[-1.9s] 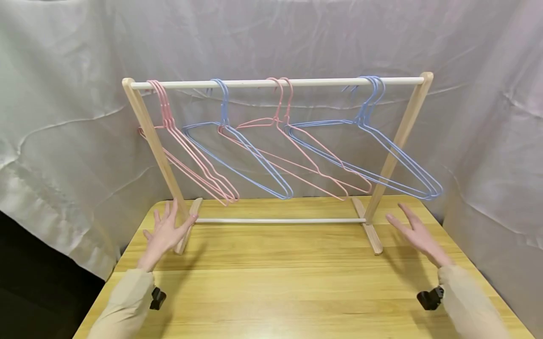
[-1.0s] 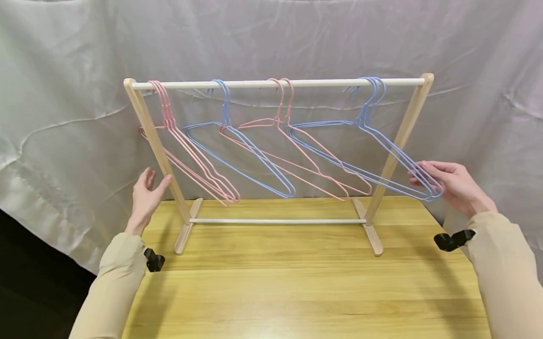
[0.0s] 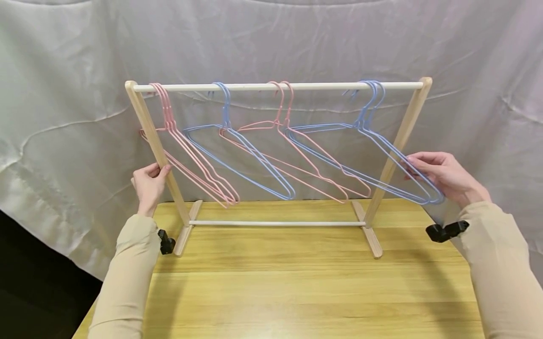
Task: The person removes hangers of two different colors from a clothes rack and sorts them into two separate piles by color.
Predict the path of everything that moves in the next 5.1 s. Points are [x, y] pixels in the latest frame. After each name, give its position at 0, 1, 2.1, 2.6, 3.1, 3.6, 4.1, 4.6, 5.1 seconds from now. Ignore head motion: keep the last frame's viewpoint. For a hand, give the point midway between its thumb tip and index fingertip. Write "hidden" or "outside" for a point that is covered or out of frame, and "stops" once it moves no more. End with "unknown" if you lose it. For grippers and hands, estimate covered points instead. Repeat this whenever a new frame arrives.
blue wire hanger: [368, 149] [374, 145] [389, 136] [397, 144] [416, 157] [443, 171] [460, 181] [477, 187] [455, 206]
right hand: [409, 162] [411, 160] [423, 164] [429, 173] [441, 194] [457, 209] [473, 220] [488, 227] [475, 238]

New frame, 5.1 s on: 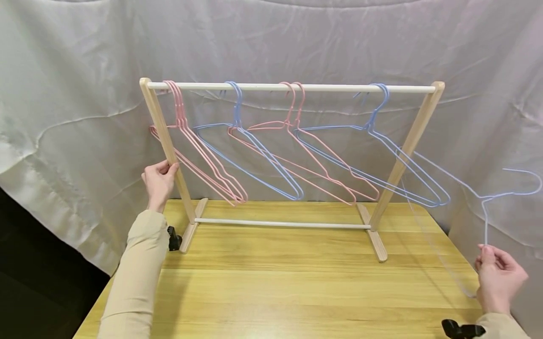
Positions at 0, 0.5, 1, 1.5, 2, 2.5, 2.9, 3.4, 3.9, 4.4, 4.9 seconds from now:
blue wire hanger: [464, 212] [437, 232] [428, 242] [424, 251] [422, 258] stops
blue wire hanger: [372, 150] [372, 150] [372, 150] [372, 150] [372, 150] [372, 150] [370, 151] [371, 151] [375, 146] [383, 141] [390, 138]
right hand: [484, 245] [463, 258] [453, 260] [448, 271] [448, 269] [451, 188] [416, 168] [412, 168] [414, 167] [419, 167] [425, 164]

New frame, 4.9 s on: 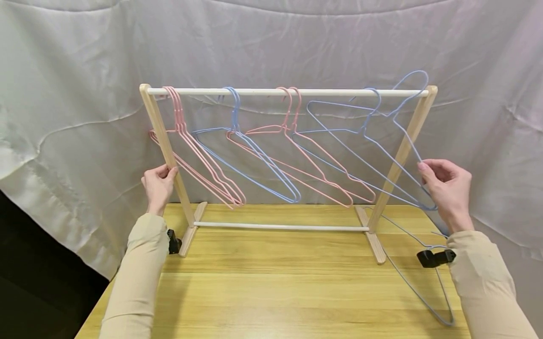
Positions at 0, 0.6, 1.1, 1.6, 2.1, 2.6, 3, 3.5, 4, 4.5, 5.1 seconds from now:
blue wire hanger: [385, 140] [394, 140] [407, 148] [428, 164] [450, 176] [470, 185] [478, 195] [449, 224] [432, 242] [425, 247] [421, 253]
right hand: [420, 166] [426, 169] [440, 182] [456, 201] [471, 217] [481, 229] [485, 238] [466, 254] [456, 268] [449, 272] [445, 276]

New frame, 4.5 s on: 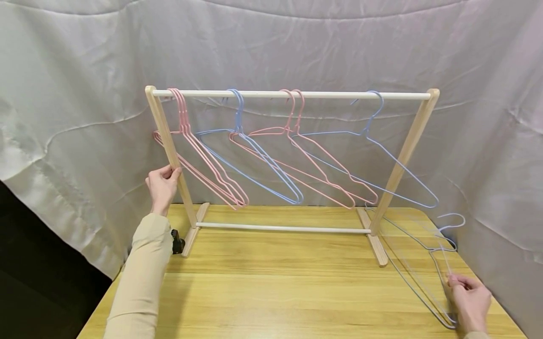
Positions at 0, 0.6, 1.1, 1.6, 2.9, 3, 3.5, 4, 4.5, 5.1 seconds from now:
blue wire hanger: [428, 250] [424, 256] [421, 262] stops
blue wire hanger: [367, 154] [367, 154] [367, 154] [367, 154] [366, 151] [366, 151] [365, 148] [367, 148] [380, 155] [410, 171]
right hand: [452, 275] [448, 279] [452, 249] [421, 178] [405, 177] [405, 177] [403, 176] [405, 176] [417, 186] [437, 207]

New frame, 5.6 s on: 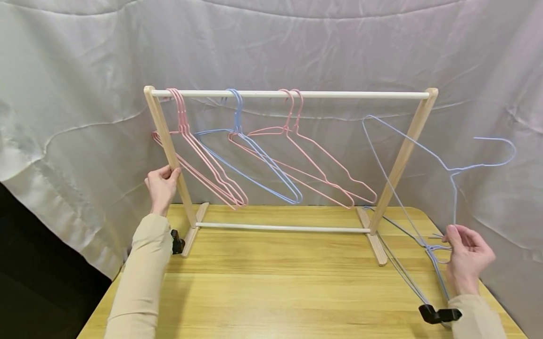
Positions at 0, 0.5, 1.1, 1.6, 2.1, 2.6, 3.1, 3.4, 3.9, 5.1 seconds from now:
blue wire hanger: [430, 186] [459, 199] [467, 214] [445, 234] [429, 248] [424, 253] [421, 259] stops
right hand: [452, 226] [471, 244] [480, 254] [466, 267] [454, 275] [449, 276] [446, 276] [439, 260] [396, 205] [350, 170]

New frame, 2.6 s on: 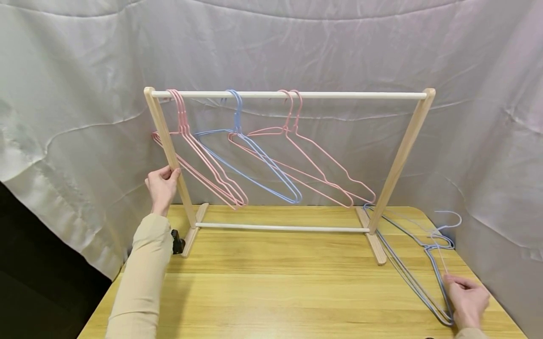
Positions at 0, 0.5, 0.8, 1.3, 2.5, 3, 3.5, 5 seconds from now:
pink wire hanger: [300, 154] [300, 154] [300, 154] [300, 154] [304, 153] [311, 152] [317, 149] [330, 154]
right hand: [447, 275] [445, 275] [437, 259] [395, 204] [349, 169] [361, 170] [366, 170] [379, 183]

